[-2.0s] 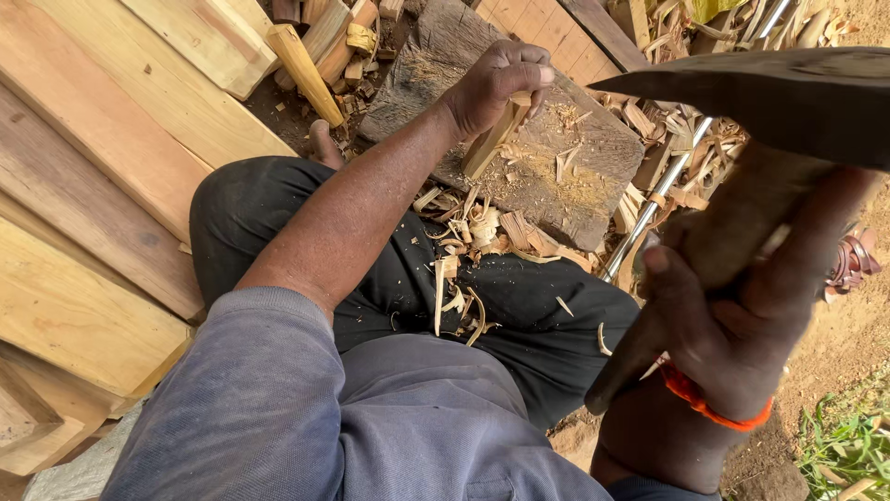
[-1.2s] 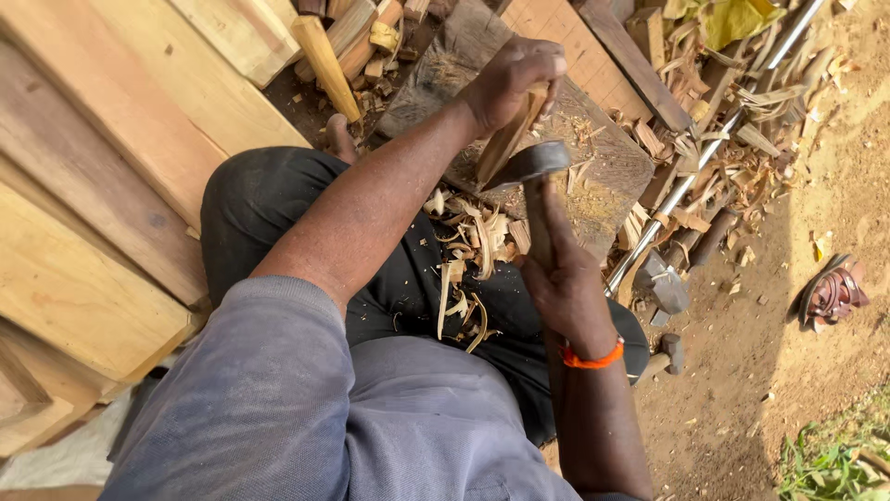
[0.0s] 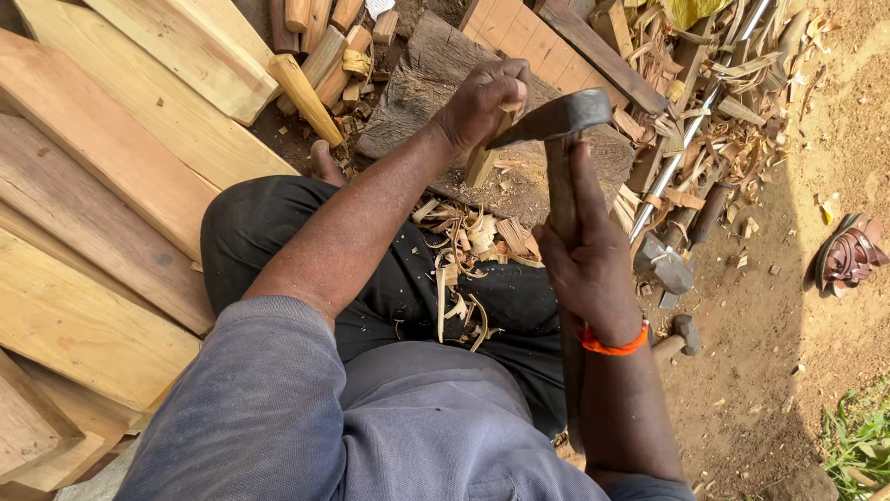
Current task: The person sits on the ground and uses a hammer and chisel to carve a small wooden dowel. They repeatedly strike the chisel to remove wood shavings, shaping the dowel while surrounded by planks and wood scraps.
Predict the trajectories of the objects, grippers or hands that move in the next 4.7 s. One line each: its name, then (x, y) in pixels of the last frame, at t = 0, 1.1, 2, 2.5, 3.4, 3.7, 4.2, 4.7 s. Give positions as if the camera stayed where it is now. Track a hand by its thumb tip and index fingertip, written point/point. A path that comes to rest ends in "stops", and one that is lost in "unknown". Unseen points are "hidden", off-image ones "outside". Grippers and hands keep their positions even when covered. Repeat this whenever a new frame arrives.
steel adze with wooden handle: (562, 202) (597, 204) (535, 227) (543, 224) (644, 209) (595, 197) (612, 200) (649, 207)
short faceted wooden dowel: (488, 147) (492, 143) (490, 139) stops
left hand: (528, 92)/(519, 102) (531, 96)/(521, 106) (520, 79)/(514, 90) (515, 75)/(514, 85) (522, 83)/(516, 98) (521, 77)/(515, 91) stops
right hand: (545, 227)/(587, 132) (578, 244)/(634, 160) (528, 253)/(548, 174) (530, 254)/(557, 177) (594, 250)/(687, 162) (560, 231)/(616, 140) (560, 250)/(627, 166) (598, 244)/(688, 158)

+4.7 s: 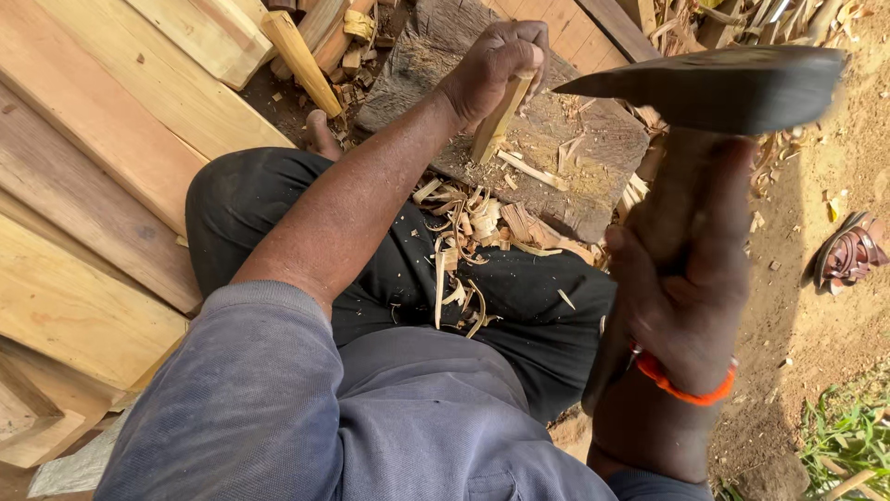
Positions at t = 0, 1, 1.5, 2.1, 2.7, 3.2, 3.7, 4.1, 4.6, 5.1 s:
steel adze with wooden handle: (673, 209) (643, 213) (617, 217) (537, 214) (523, 235) (561, 233) (574, 198) (560, 197) (526, 208) (560, 198)
short faceted wooden dowel: (502, 117) (503, 116) (500, 120) (500, 104) (489, 88) (488, 97) (502, 114) (500, 120) (496, 110) (510, 120)
left hand: (538, 61)/(528, 72) (533, 59)/(524, 69) (532, 59)/(525, 73) (527, 46)/(523, 60) outside/(513, 26) outside/(518, 55) (546, 61)/(530, 72) (548, 61)/(529, 74) (543, 41)/(529, 57) (548, 54)/(531, 70)
right hand: (613, 244)/(721, 159) (582, 253)/(661, 170) (567, 255)/(644, 168) (523, 235)/(557, 153) (518, 248)/(543, 181) (543, 250)/(586, 185) (552, 224)/(608, 137) (537, 216)/(588, 132) (509, 228)/(534, 140) (535, 220)/(582, 128)

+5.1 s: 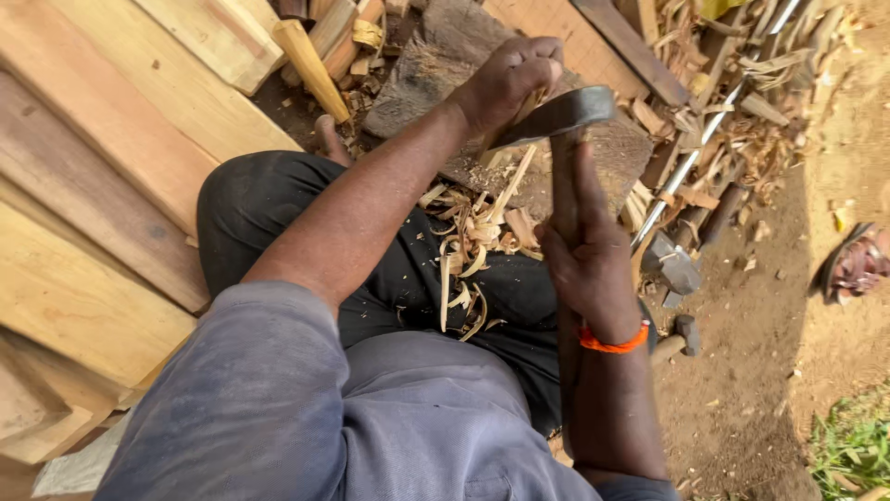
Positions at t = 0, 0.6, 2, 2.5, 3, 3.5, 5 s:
steel adze with wooden handle: (565, 202) (591, 200) (648, 209) (597, 194) (537, 202) (527, 203) (679, 208)
short faceted wooden dowel: (513, 125) (503, 103) (502, 127) (500, 126) (499, 114) (493, 107) (496, 121)
left hand: (550, 60)/(533, 77) (539, 42)/(530, 67) (539, 72)/(529, 88) (540, 69)/(529, 86) (535, 58)/(524, 77) (528, 43)/(515, 65) (530, 61)/(521, 79)
right hand: (539, 223)/(584, 132) (566, 244)/(625, 160) (598, 235)/(706, 149) (569, 228)/(628, 134) (526, 226)/(553, 137) (517, 226)/(549, 143) (611, 254)/(735, 180)

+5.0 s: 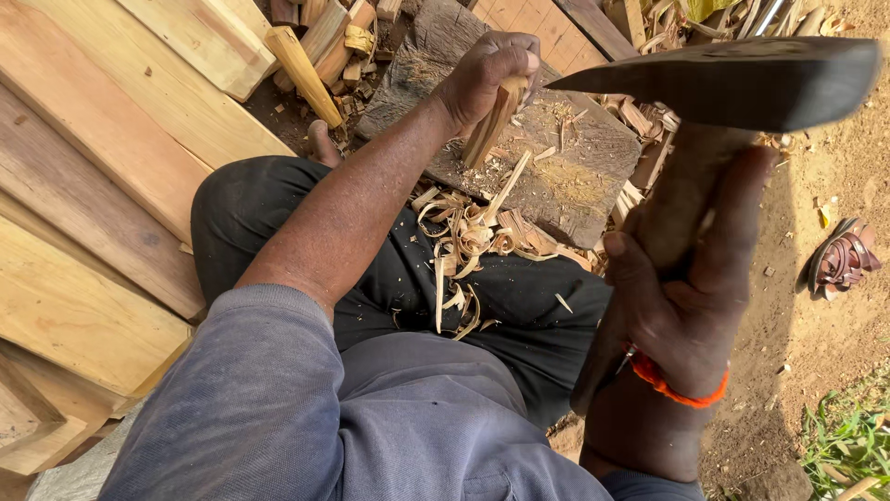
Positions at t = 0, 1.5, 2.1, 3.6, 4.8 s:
steel adze with wooden handle: (676, 209) (649, 209) (546, 206) (639, 191) (575, 188)
left hand: (527, 65)/(518, 83) (519, 56)/(508, 77) (513, 51)/(505, 71) (529, 73)/(521, 84) (528, 67)/(515, 79)
right hand: (610, 255)/(731, 180) (587, 242)/(683, 159) (525, 232)/(561, 145) (596, 236)/(712, 132) (532, 220)/(592, 113)

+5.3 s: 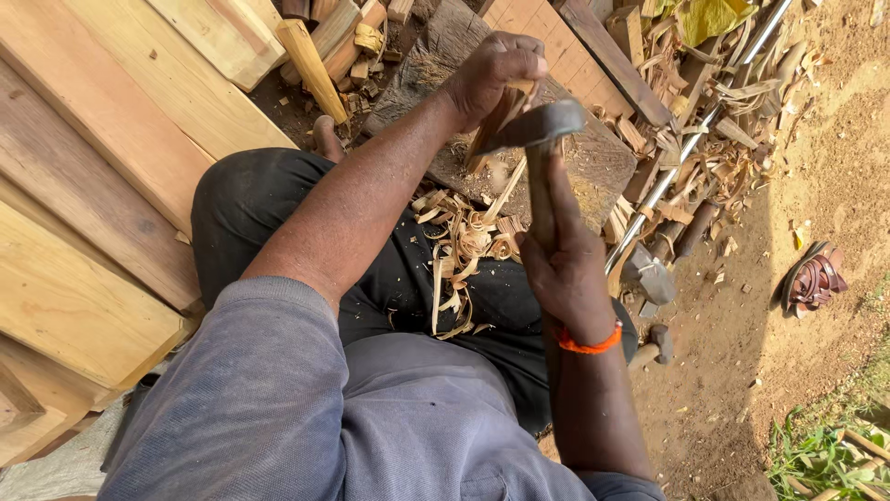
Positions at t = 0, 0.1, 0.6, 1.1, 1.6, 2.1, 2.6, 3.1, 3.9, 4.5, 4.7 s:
steel adze with wooden handle: (541, 209) (527, 218) (547, 214) (543, 226) (528, 231) (531, 234) (684, 217) (682, 215) (582, 201) (616, 202) (509, 216)
short faceted wooden dowel: (496, 125) (497, 121) (504, 124) (503, 124) (497, 97) (497, 113) (497, 125) (496, 123) (498, 112) (488, 112) (482, 109)
left hand: (540, 68)/(528, 83) (541, 61)/(528, 73) (547, 64)/(528, 74) (541, 54)/(532, 69) (521, 9)/(519, 49) (527, 22)/(528, 67) (543, 71)/(529, 88) (541, 71)/(523, 83) (542, 53)/(521, 66) (526, 45)/(506, 56) (522, 41)/(504, 59)
right hand: (523, 239)/(560, 155) (512, 242)/(537, 163) (529, 240)/(568, 161) (520, 246)/(557, 167) (507, 249)/(542, 181) (505, 250)/(541, 180) (619, 255)/(754, 182) (599, 236)/(737, 154) (553, 239)/(611, 166) (575, 239)/(659, 157) (494, 236)/(524, 153)

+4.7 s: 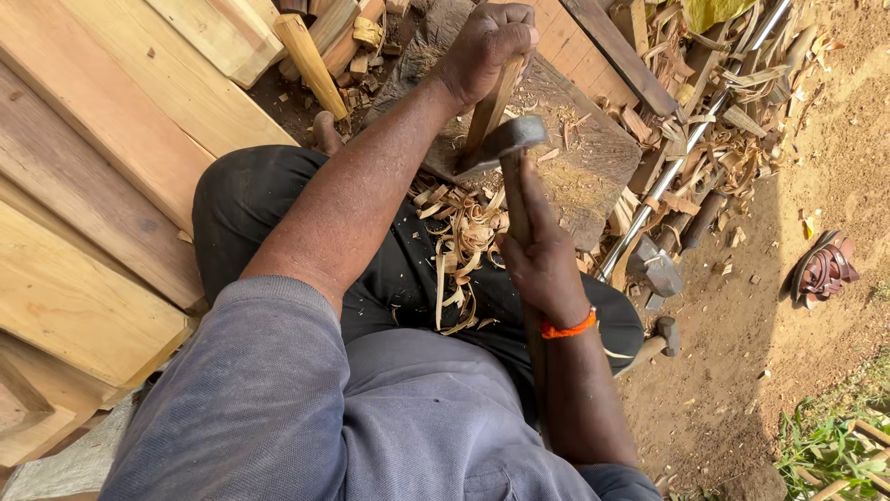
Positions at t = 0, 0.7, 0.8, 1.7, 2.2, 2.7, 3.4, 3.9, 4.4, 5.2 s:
steel adze with wooden handle: (519, 216) (536, 224) (536, 226) (701, 218) (571, 152) (577, 197) (588, 202) (592, 209) (565, 178) (623, 253)
short faceted wooden dowel: (492, 107) (505, 104) (506, 108) (507, 120) (495, 91) (491, 101) (491, 96) (466, 95) (349, 171) (515, 115)
left hand: (534, 37)/(515, 56) (544, 8)/(538, 62) (552, 35)/(538, 75) (559, 74)/(549, 88) (525, 15)/(518, 41) (526, 27)/(516, 50) (524, 28)/(518, 51) (494, 24)/(486, 47) (436, 212)/(415, 199) (545, 34)/(532, 66)
right hand: (504, 236)/(535, 152) (512, 245)/(552, 175) (517, 243)/(553, 169) (619, 246)/(767, 161) (544, 186)/(600, 97) (547, 214)/(608, 132) (551, 221)/(617, 142) (562, 237)/(623, 163) (547, 220)/(594, 133) (591, 267)/(654, 214)

